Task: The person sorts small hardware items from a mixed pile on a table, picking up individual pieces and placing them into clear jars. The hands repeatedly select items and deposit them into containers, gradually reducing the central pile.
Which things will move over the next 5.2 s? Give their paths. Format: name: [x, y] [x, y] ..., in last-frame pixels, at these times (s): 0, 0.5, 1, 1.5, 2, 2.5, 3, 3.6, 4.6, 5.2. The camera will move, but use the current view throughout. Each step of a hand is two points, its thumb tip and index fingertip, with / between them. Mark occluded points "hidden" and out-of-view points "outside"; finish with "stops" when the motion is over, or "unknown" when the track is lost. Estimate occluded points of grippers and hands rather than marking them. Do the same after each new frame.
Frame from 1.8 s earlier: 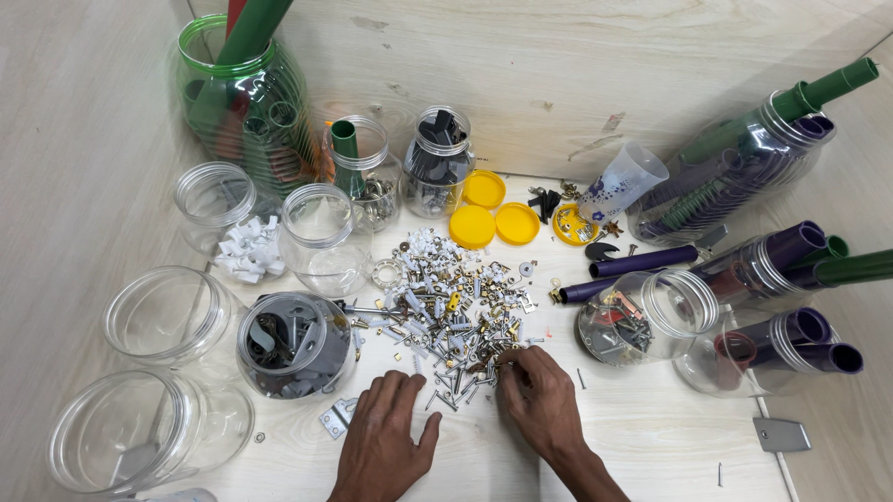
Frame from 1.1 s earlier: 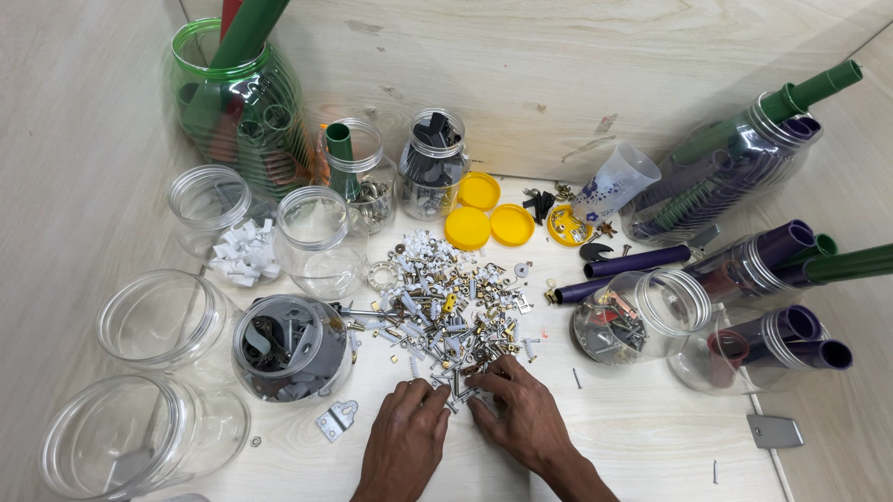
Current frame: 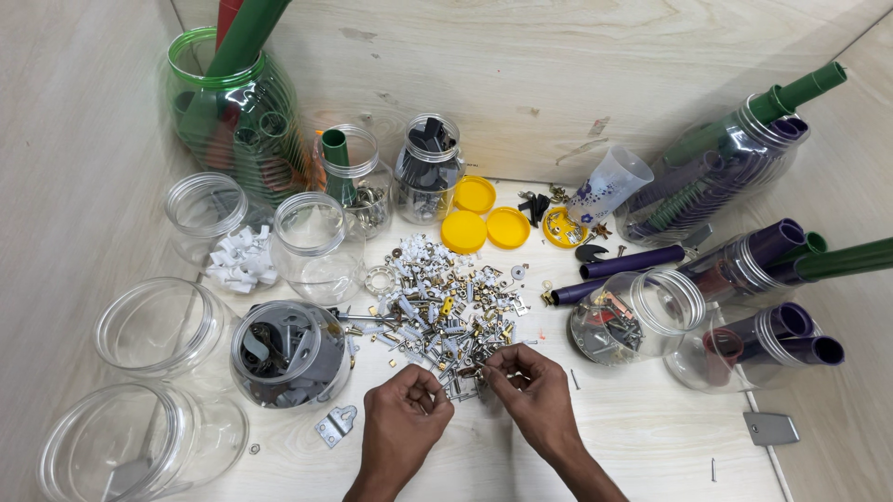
small silver screw: [441, 395] [488, 365] [507, 339] [600, 288] [674, 274] hidden hidden hidden hidden hidden
small metal fastener: [484, 365] [504, 344] [524, 328] [618, 288] [714, 284] [685, 281] hidden hidden hidden hidden
left hand: [446, 401]/[439, 398] [481, 374]/[495, 359] [514, 345]/[510, 333] [603, 295]/[601, 287] [678, 287]/[673, 267] [648, 336]/[627, 276] [493, 342]/[486, 333] [429, 253]/[430, 245] [438, 267]/[430, 256] [432, 263]/[430, 263]
right hand: [485, 373]/[486, 368] [508, 352]/[499, 340] [526, 334]/[530, 319] [632, 295]/[634, 282] [727, 288]/[722, 284] [694, 288]/[696, 281] [525, 340]/[527, 325] [516, 361]/[512, 353] [512, 363]/[508, 358] [498, 371]/[494, 368]

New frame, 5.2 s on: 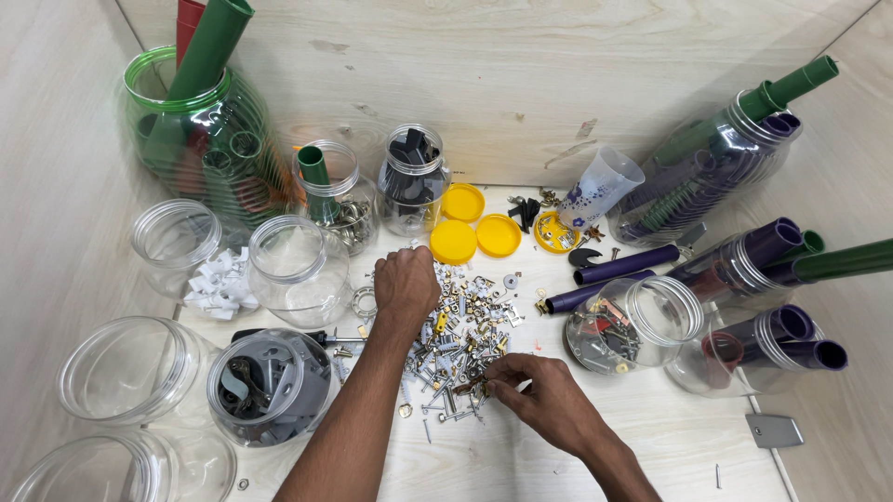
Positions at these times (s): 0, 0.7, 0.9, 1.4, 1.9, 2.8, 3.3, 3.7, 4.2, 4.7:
yellow lid holding small metal parts: [557, 233] [557, 233] [557, 233] [557, 233] [557, 233] [557, 233] [557, 233] [557, 233] [547, 227] [539, 243]
translucent cup with purple flowers: [600, 188] [600, 188] [600, 188] [600, 188] [600, 188] [600, 188] [600, 188] [600, 188] [600, 188] [581, 186]
tiny metal screw: hidden hidden hidden hidden [552, 287] [676, 282] hidden hidden hidden hidden
left hand: [421, 273]/[420, 273] [434, 268]/[429, 259] [433, 277]/[427, 264] [445, 270]/[430, 262] [553, 291]/[552, 287] [476, 293]/[476, 300] [438, 306]/[435, 311] [463, 310]/[463, 315] [461, 312]/[461, 315] [469, 318]/[469, 321]
right hand: [491, 387]/[488, 382] [489, 387]/[484, 380] [488, 388]/[483, 382] [488, 378]/[484, 366] [559, 300]/[553, 288] [684, 284]/[684, 284] [507, 329]/[518, 307] [539, 245]/[580, 233] [564, 228]/[604, 229] [555, 253]/[568, 255]

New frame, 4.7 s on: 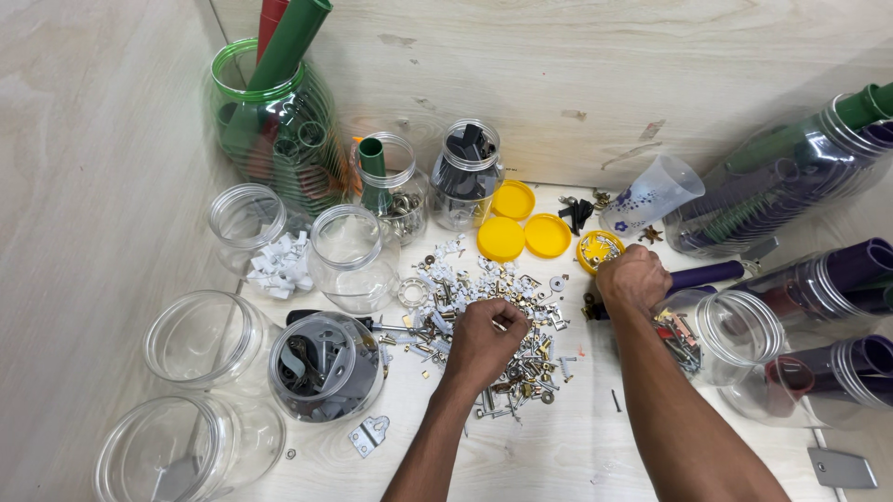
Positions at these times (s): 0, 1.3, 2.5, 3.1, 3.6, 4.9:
yellow lid holding small metal parts: [600, 252] [566, 281] stops
thin metal pin: [505, 326] [508, 337] [525, 323] [585, 342] [763, 322] hidden
left hand: [524, 324]/[523, 327] [532, 338]/[527, 340] [513, 324]/[529, 317] [578, 354]/[581, 343] [649, 357]/[643, 347] [558, 373]/[551, 363]
right hand: [613, 263]/[627, 266] [603, 281]/[599, 265] [532, 336]/[532, 314] [596, 355]/[599, 331] [775, 330]/[787, 317] [601, 372]/[595, 349]

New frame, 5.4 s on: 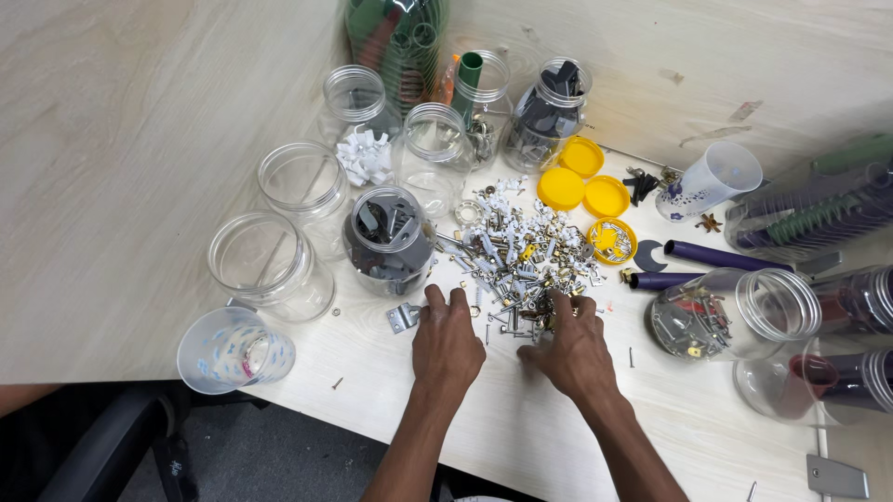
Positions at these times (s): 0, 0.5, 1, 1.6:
left hand: [470, 340]/[455, 303] [494, 331]/[482, 304] [506, 320]/[497, 297] [499, 314]/[498, 290]
right hand: [523, 357]/[554, 294] [509, 298]/[516, 272] [515, 292]/[521, 278] [526, 296]/[523, 287]

